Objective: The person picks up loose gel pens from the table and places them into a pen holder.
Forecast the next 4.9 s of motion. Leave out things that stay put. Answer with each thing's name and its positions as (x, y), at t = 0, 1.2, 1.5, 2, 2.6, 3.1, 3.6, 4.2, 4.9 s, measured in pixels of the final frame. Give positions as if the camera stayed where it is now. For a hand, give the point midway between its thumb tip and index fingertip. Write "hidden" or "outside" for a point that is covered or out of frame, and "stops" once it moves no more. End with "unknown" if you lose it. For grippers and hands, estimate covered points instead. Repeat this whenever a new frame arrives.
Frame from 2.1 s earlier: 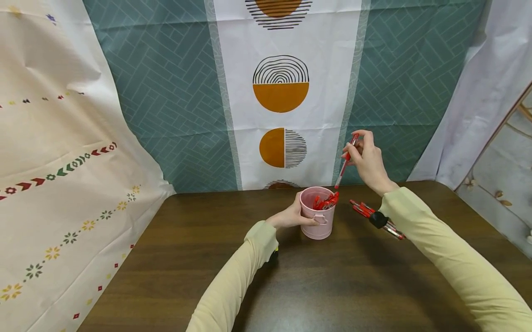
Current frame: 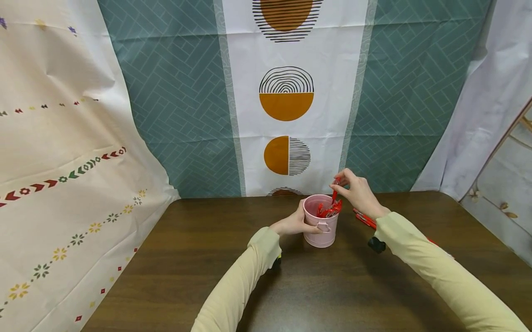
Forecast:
right hand: (332, 184) (327, 191) (327, 189) (339, 181) (359, 178) (367, 183) (366, 197) (368, 209) (372, 213)

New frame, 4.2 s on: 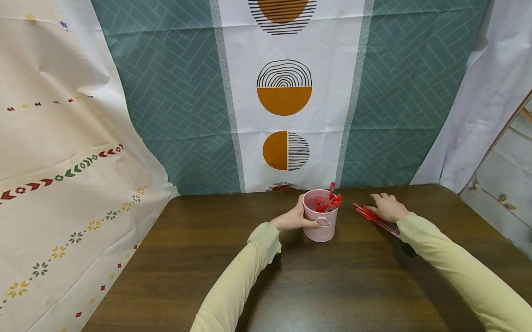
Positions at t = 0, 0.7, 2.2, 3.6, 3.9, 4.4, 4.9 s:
red gel pen: (386, 221) (383, 219) hidden (394, 199) (386, 190) (374, 182) (365, 172)
right hand: (368, 203) (371, 207) (372, 200) (374, 175) (370, 166) (365, 159) (362, 148)

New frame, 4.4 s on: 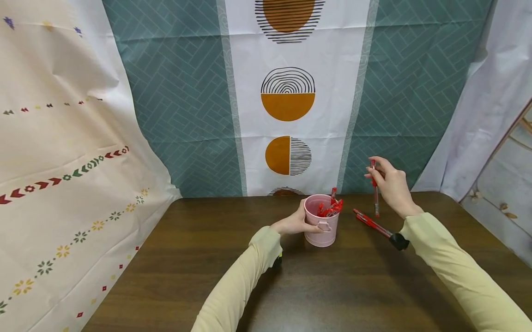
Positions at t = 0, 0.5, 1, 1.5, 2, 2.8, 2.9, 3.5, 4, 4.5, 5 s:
red gel pen: (375, 188) (367, 178) (359, 170) (349, 166) (332, 175) (325, 193) (325, 194) (328, 200) (328, 201) (318, 204) (318, 204)
right hand: (367, 165) (363, 154) (359, 146) (350, 143) (333, 153) (324, 177) (324, 177) (322, 187) (323, 192) (321, 191) (327, 182)

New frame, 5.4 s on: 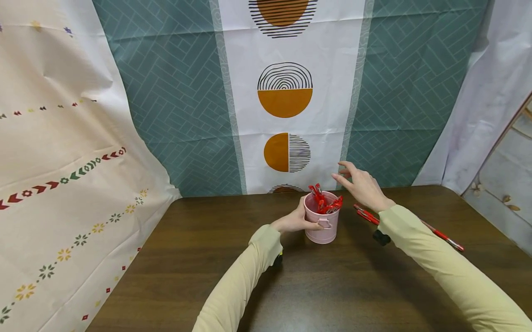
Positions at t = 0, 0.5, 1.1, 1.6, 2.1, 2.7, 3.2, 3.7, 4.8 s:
red gel pen: (372, 217) (372, 217) (372, 217) (372, 217) (376, 218) (374, 216) (375, 215) (376, 216) (377, 202)
right hand: (334, 170) (345, 170) (354, 191) (360, 203) (362, 204) (364, 210) (364, 211) (367, 213) (369, 193)

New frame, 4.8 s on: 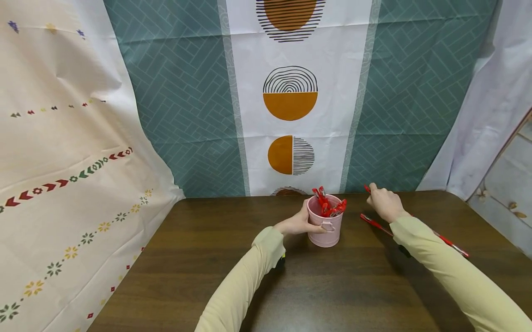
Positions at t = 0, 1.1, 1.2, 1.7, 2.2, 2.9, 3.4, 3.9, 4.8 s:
red gel pen: (382, 205) (374, 192) (372, 191) (363, 185) (352, 174) (341, 172) (339, 179) (338, 181) (331, 191)
right hand: (373, 197) (362, 180) (360, 180) (353, 174) (346, 164) (338, 160) (335, 166) (335, 169) (330, 175)

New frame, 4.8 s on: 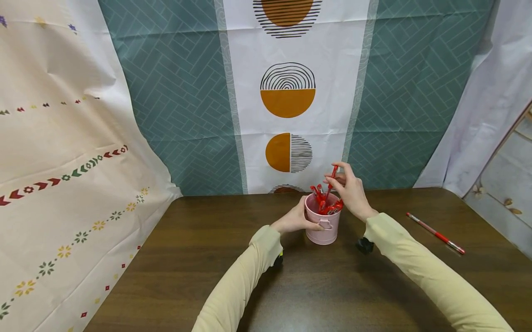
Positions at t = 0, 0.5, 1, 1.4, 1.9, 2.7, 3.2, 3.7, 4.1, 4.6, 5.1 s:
red gel pen: (329, 188) (325, 192) (320, 199) (318, 201) stops
right hand: (328, 173) (322, 181) (311, 192) (309, 192) (303, 191) (310, 189) (324, 172) (343, 172) (368, 178) (389, 193) (379, 213)

